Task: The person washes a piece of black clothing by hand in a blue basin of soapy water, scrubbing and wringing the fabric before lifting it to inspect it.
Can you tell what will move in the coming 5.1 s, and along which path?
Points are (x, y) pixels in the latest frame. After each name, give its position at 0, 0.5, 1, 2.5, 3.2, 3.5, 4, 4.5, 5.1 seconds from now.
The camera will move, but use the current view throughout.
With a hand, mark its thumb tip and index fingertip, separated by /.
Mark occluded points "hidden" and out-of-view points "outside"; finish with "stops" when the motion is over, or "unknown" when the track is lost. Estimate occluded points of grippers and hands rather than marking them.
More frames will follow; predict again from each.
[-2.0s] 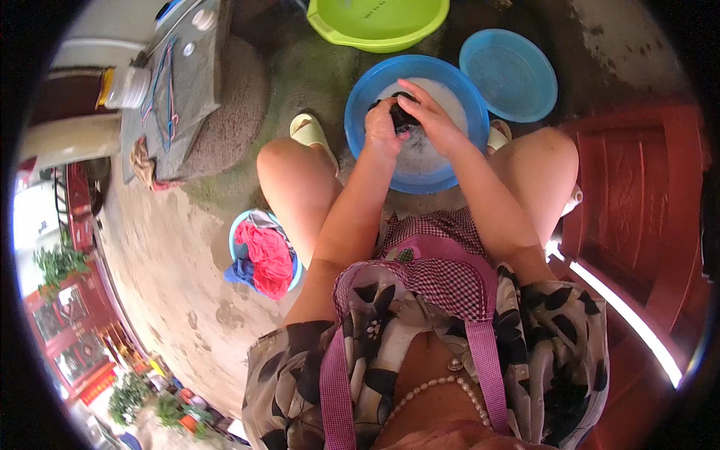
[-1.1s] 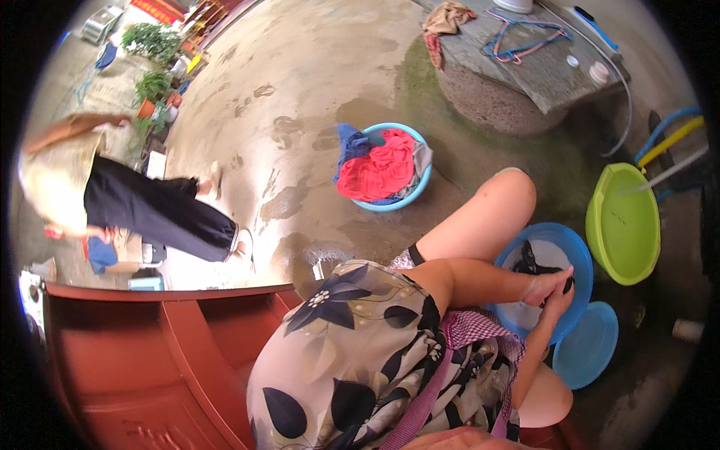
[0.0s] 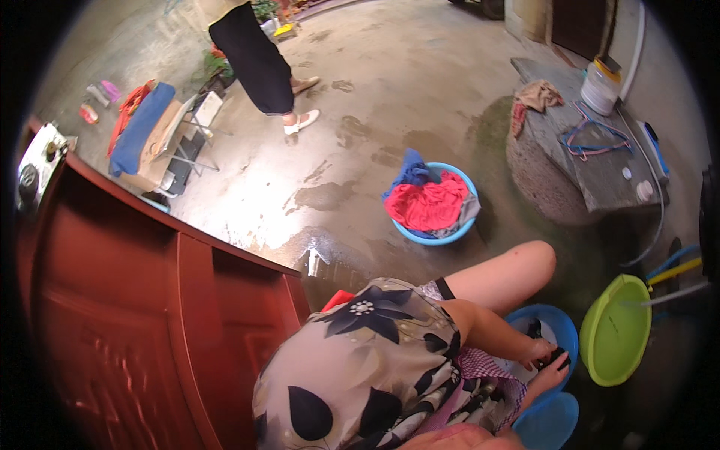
black garment: (551, 357) (544, 350) (537, 362) (512, 360) (532, 373) (537, 375) (543, 378) (537, 381) (530, 353)
left hand: (554, 343)/(546, 360) (555, 337)/(551, 352) (555, 350)/(549, 355) (531, 339)/(525, 350) (524, 359)/(521, 366) (510, 362)/(515, 360) (518, 376)/(524, 367) (518, 378)/(521, 370) (528, 366)/(513, 363)
right hand: (565, 350)/(560, 353) (543, 348)/(545, 349) (553, 358)/(552, 361) (528, 360)/(523, 367) (555, 377)/(554, 377) (559, 376)/(557, 376) (567, 384)/(565, 383) (570, 389)/(567, 391) (526, 365)/(540, 358)

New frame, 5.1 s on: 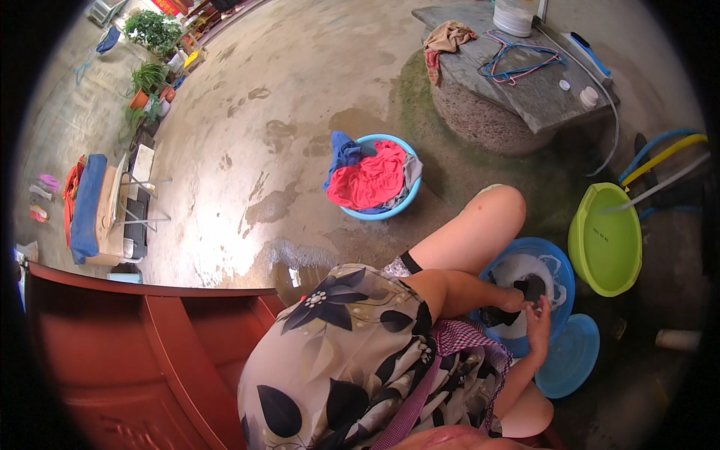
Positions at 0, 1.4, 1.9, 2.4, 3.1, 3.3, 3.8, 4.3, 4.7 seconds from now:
black garment: (526, 292) (527, 297) (531, 297) (533, 304) (543, 292) (522, 291) (530, 288) (533, 274) (535, 279)
left hand: (529, 306)/(513, 307) (547, 282)/(545, 299) (552, 283)/(555, 297) (548, 283)/(548, 293) (551, 273)/(551, 282) (540, 298)/(542, 301) (544, 299)/(544, 301) (545, 279)/(549, 285) (547, 277)/(547, 289)
right hand: (526, 306)/(539, 295) (539, 298)/(554, 293) (550, 300)/(558, 293) (562, 309)/(556, 296) (538, 298)/(554, 297) (557, 301)/(562, 300) (545, 303)/(546, 296) (535, 291)/(545, 286) (531, 292)/(543, 284)

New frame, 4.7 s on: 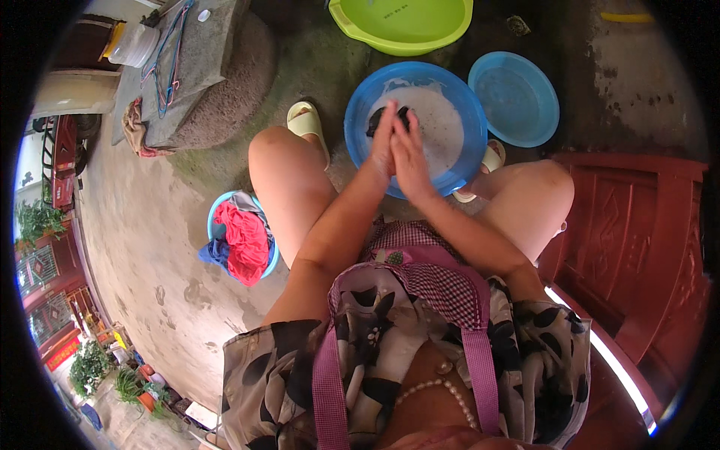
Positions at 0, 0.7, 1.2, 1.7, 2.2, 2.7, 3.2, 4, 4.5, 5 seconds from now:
black garment: (386, 120) (383, 132) (404, 130) (408, 111) (412, 112) (413, 108) (376, 106) (401, 118) (398, 125) (395, 147)
left hand: (389, 104)/(409, 104) (399, 112)/(410, 112) (391, 99)/(404, 96) (360, 97)/(382, 95) (366, 100)/(378, 102) (365, 112)/(377, 97) (358, 100)/(380, 89) (381, 121)/(387, 118) (387, 121)/(395, 125) (393, 133)/(396, 136)
right hand: (396, 133)/(397, 111) (408, 109)/(401, 117) (414, 104)/(408, 103) (452, 94)/(452, 88) (477, 90)/(475, 89) (467, 94)/(477, 93) (424, 120)/(423, 104) (431, 111)/(432, 89) (405, 128)/(412, 117) (411, 173)/(410, 160)

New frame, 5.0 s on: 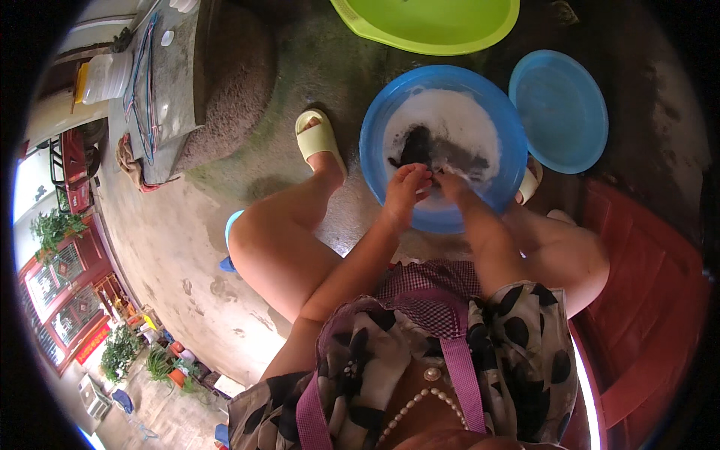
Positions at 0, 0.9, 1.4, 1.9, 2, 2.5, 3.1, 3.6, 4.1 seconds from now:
black garment: (419, 150) (455, 153) (394, 175) (393, 167) (413, 176) (402, 176) (419, 157) (446, 158) (433, 168)
left hand: (415, 166)/(419, 164) (427, 153)/(461, 172) (428, 158)/(447, 152) (420, 156)/(438, 141) (439, 167)/(451, 149) (413, 143)/(417, 163) (452, 201)/(444, 163) (408, 144)/(427, 145) (421, 154)/(431, 148)
right hand: (435, 180)/(435, 164) (462, 146)/(469, 129) (429, 169)/(436, 143) (433, 168)/(423, 146) (451, 144)/(440, 136) (470, 149)/(469, 128) (415, 178)/(432, 142) (449, 155)/(458, 134) (432, 161)/(441, 164)

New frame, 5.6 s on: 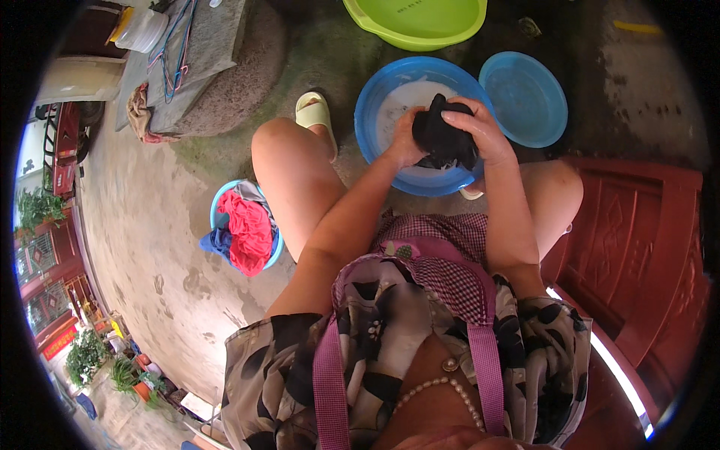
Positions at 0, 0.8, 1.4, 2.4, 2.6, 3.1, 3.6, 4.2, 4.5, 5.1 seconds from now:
black garment: (443, 135) (438, 136) (428, 136) (432, 141) (432, 141) (432, 141) (433, 143) (430, 131) (414, 131) (424, 128)
left hand: (436, 138)/(432, 110) (420, 108)/(435, 106) (429, 112)/(428, 112) (425, 119)/(421, 115) (425, 116)/(422, 114) (426, 115)/(422, 112) (427, 117)/(424, 114) (409, 105)/(418, 110) (403, 114)/(422, 114) (407, 118)/(418, 117)
right hand: (446, 110)/(439, 109) (453, 114)/(464, 87) (425, 142)/(422, 94) (429, 137)/(429, 99) (429, 135)/(428, 101) (432, 133)/(430, 103) (432, 132)/(428, 103) (429, 121)/(431, 102) (386, 153)/(398, 148) (431, 112)/(438, 118)

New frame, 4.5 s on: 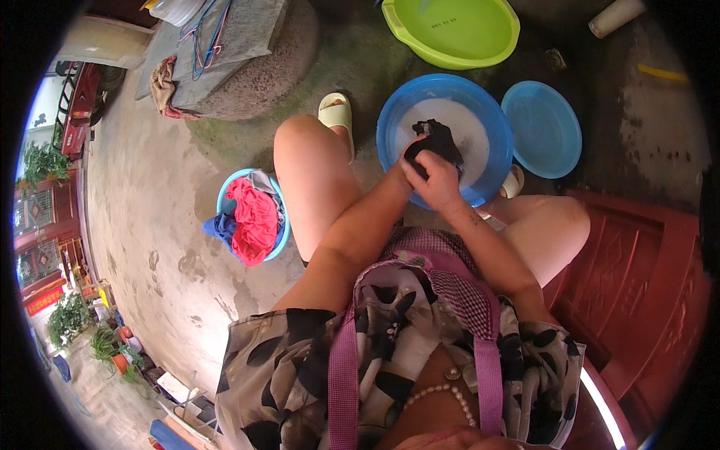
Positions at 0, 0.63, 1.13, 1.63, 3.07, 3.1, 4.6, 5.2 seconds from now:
black garment: (434, 146) (442, 145) (431, 150) (423, 164) (446, 154) (448, 153) (460, 133) (466, 140)
left hand: (425, 129)/(444, 131) (429, 133)/(438, 134) (414, 134)/(412, 136) (422, 137)/(423, 140) (423, 120)/(449, 127) (425, 123)/(448, 129) (444, 114)/(451, 108) (463, 129)/(455, 124)
right hand: (406, 163)/(417, 160) (452, 131)/(457, 137) (432, 169)/(447, 158) (436, 191)/(440, 185) (457, 163)/(449, 141) (461, 158)/(453, 133) (469, 116)/(465, 114) (465, 121)/(449, 122)

